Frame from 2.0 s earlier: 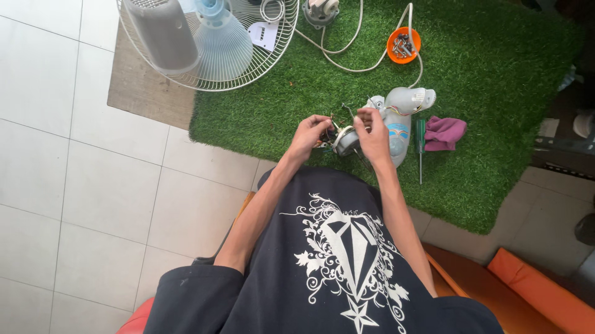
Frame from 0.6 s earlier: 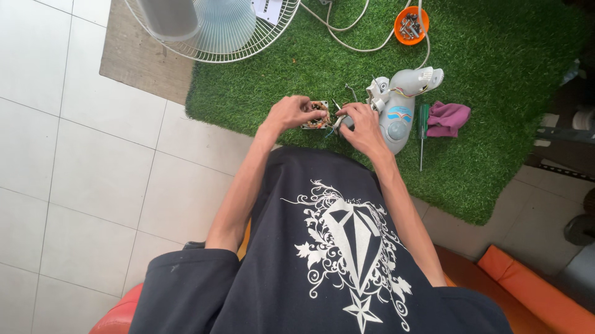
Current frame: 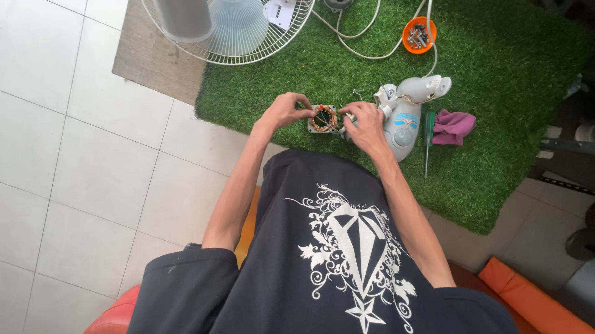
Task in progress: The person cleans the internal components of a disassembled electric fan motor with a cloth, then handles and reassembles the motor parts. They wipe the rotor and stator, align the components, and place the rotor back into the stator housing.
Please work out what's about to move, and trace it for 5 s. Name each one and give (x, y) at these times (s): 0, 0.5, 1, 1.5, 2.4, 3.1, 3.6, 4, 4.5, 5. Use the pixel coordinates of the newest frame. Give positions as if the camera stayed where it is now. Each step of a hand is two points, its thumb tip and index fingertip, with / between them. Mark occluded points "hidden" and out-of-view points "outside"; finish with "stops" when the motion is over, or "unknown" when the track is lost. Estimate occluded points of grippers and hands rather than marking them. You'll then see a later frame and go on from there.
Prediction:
small black capacitor: hidden hidden hidden hidden hidden hidden hidden hidden (346, 99) (381, 112)
left hand: (313, 115)/(309, 111) (311, 111)/(308, 108) (313, 108)/(311, 105) (317, 109)/(311, 109) (323, 100)/(328, 109) (325, 107)/(323, 106) (329, 106)/(326, 106) (322, 105)/(318, 97) (347, 87)/(342, 86) (316, 120)/(296, 106)
right hand: (346, 120)/(342, 114) (321, 119)/(318, 110) (325, 110)/(321, 108) (327, 101)/(326, 105) (328, 98)/(329, 100) (328, 101)/(329, 103) (332, 98)/(329, 102) (354, 99)/(350, 94) (339, 108)/(345, 92) (377, 110)/(371, 109)

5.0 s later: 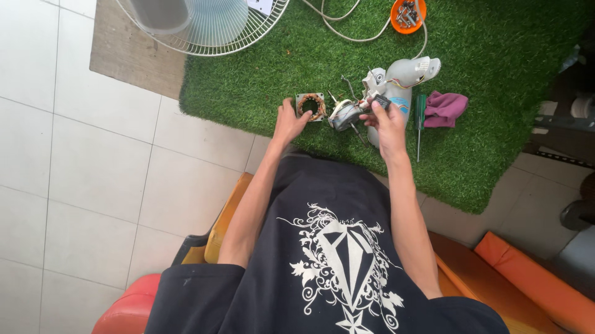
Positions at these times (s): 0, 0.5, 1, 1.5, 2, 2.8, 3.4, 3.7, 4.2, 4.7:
stator with copper windings: (311, 107) (306, 105) (305, 112) (305, 114) (298, 107) (300, 109) (301, 112) (297, 120) (298, 108) (295, 108)
round grey metal motor housing: (345, 115) (345, 115) (345, 115) (345, 115) (345, 115) (345, 115) (338, 112) (330, 94) stops
rotor with steel shaft: (335, 102) (335, 102) (335, 102) (335, 102) (335, 102) (335, 102) (344, 117) (340, 92) (345, 87) (346, 87)
small black capacitor: (381, 101) (381, 103) (377, 99) (322, 96) (347, 88) (295, 100) stops
white plastic fan neck bracket: (374, 81) (374, 81) (374, 81) (374, 81) (374, 81) (374, 81) (374, 81) (368, 68) (368, 75) (368, 80)
left hand: (311, 111)/(289, 96) (320, 122)/(322, 96) (319, 132)/(294, 90) (310, 123)/(291, 103) (306, 113)/(292, 94) (307, 115)/(290, 94) (300, 110)/(295, 96) (290, 113)/(288, 106) (287, 104)/(286, 97) (285, 104)/(284, 96)
right hand: (376, 103)/(370, 101) (386, 113)/(378, 110) (382, 108)/(381, 107) (328, 108)/(328, 100) (346, 98)/(352, 90) (341, 94)/(334, 89) (351, 124)/(349, 131) (344, 83)/(354, 83) (365, 64)/(356, 73) (360, 68)/(361, 76)

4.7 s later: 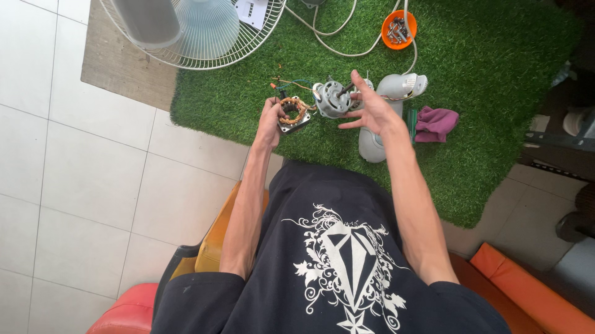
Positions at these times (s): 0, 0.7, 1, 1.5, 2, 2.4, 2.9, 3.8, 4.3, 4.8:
stator with copper windings: (293, 113) (300, 124) (299, 131) (301, 136) (302, 136) (300, 117) (284, 116) stops
round grey metal motor housing: (333, 98) (339, 110) (337, 121) (337, 129) (340, 125) (337, 113) (336, 114) (333, 111) (329, 106) (328, 105)
rotor with steel shaft: (343, 93) (348, 103) (345, 115) (345, 127) (351, 127) (345, 120) (319, 97) (317, 98) (332, 118) (331, 115)
white plastic fan neck bracket: (364, 86) (363, 87) (362, 96) (361, 95) (367, 95) (369, 75) (363, 88) (364, 90) (358, 74) (351, 65)
left hand: (282, 110)/(281, 102) (292, 121)/(292, 113) (292, 126)/(292, 119) (294, 123)/(297, 124) (299, 121)/(297, 123) (304, 117)/(296, 104) (333, 131)/(327, 95) (333, 122)/(337, 100) (323, 97)/(325, 98) (313, 96)/(323, 103)
right hand: (357, 74)/(357, 82) (364, 93)/(352, 86) (355, 111)/(345, 96) (337, 106)/(334, 107) (340, 107)/(338, 109) (342, 97)/(339, 94) (345, 124)/(340, 100) (337, 132)/(335, 141) (339, 121)/(341, 130) (334, 116)/(341, 123)

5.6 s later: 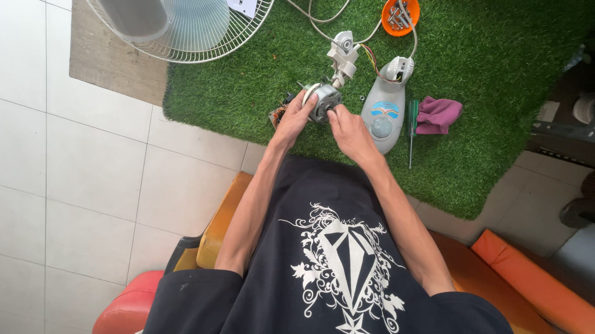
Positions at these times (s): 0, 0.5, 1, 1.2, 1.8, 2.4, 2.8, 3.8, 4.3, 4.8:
round grey metal motor housing: (323, 103) (326, 103) (336, 113) (336, 116) (331, 121) (325, 115) (326, 114) (328, 121) (325, 116) (326, 113)
rotor with steel shaft: (328, 109) (307, 91) (315, 100) (315, 101) (316, 100) (315, 100) (318, 100) (319, 105) stops
white plastic fan neck bracket: (342, 58) (356, 68) (366, 86) (364, 94) (365, 96) (359, 84) (361, 79) (365, 88) (359, 81) (361, 81)
left hand: (316, 94)/(324, 93) (331, 104)/(323, 98) (337, 124)/(328, 110) (333, 128)/(328, 110) (314, 93)/(296, 77) (314, 94)/(319, 92) (316, 96)/(321, 94) (321, 100)/(323, 100) (313, 93)/(317, 97) (315, 100)/(320, 99)
right hand: (331, 113)/(338, 117) (339, 117)/(332, 126) (344, 128)/(338, 132) (340, 132)/(335, 133) (327, 114)/(334, 120) (333, 121)/(350, 112) (335, 119)/(348, 108) (341, 97)/(346, 92) (348, 100)/(346, 93) (349, 103)/(351, 104)

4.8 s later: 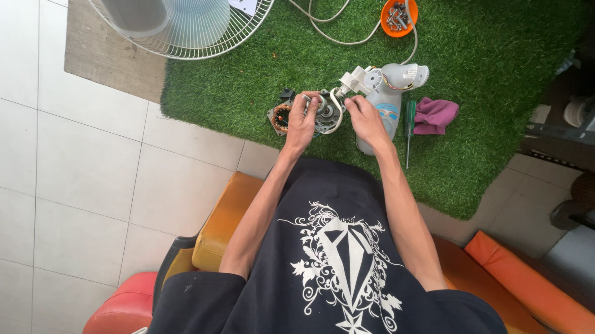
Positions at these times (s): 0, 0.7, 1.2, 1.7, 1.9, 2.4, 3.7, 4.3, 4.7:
white plastic fan neck bracket: (361, 81) (356, 87) (356, 100) (357, 94) (358, 100) (357, 95) (357, 102) (360, 92) (361, 94)
right hand: (349, 102)/(350, 103) (366, 102)/(359, 63) (364, 114)/(356, 87) (368, 97)/(356, 86) (366, 111)/(355, 78) (344, 83)/(374, 82) (350, 93)/(358, 99) (354, 96)/(355, 55) (366, 129)/(364, 110)

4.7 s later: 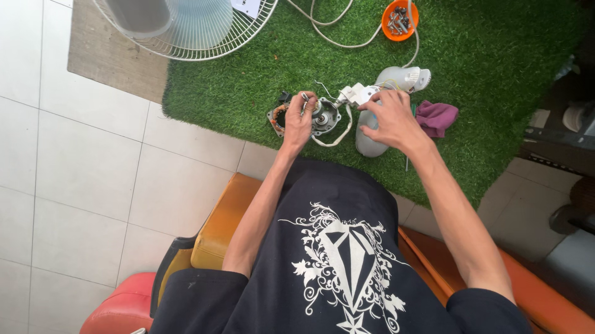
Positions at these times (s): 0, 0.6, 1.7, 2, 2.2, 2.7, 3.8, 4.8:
stator with copper windings: (278, 119) (278, 119) (278, 119) (278, 119) (278, 119) (278, 119) (288, 111) (296, 119)
round grey metal motor housing: (324, 118) (327, 117) (329, 115) (328, 115) hidden hidden (330, 102) (333, 95)
rotor with steel shaft: (313, 106) (323, 105) (327, 107) (328, 116) (327, 124) (327, 122) (324, 75) (324, 73)
white plastic fan neck bracket: (359, 95) (368, 96) (363, 89) (368, 102) (366, 109) (366, 106) (374, 86) (380, 85)
left hand: (315, 99)/(316, 97) (317, 100)/(323, 89) (330, 116)/(326, 95) (316, 101)/(317, 88) (325, 93)/(325, 88) (321, 86)/(325, 88) (317, 124)/(308, 93) (303, 127)/(290, 111)
right hand: (364, 129)/(362, 110) (320, 119)/(328, 90) (327, 117)/(328, 91) (319, 120)/(329, 104) (317, 125)/(326, 108) (313, 117)/(324, 107) (309, 76)/(329, 68) (342, 83)/(345, 77)

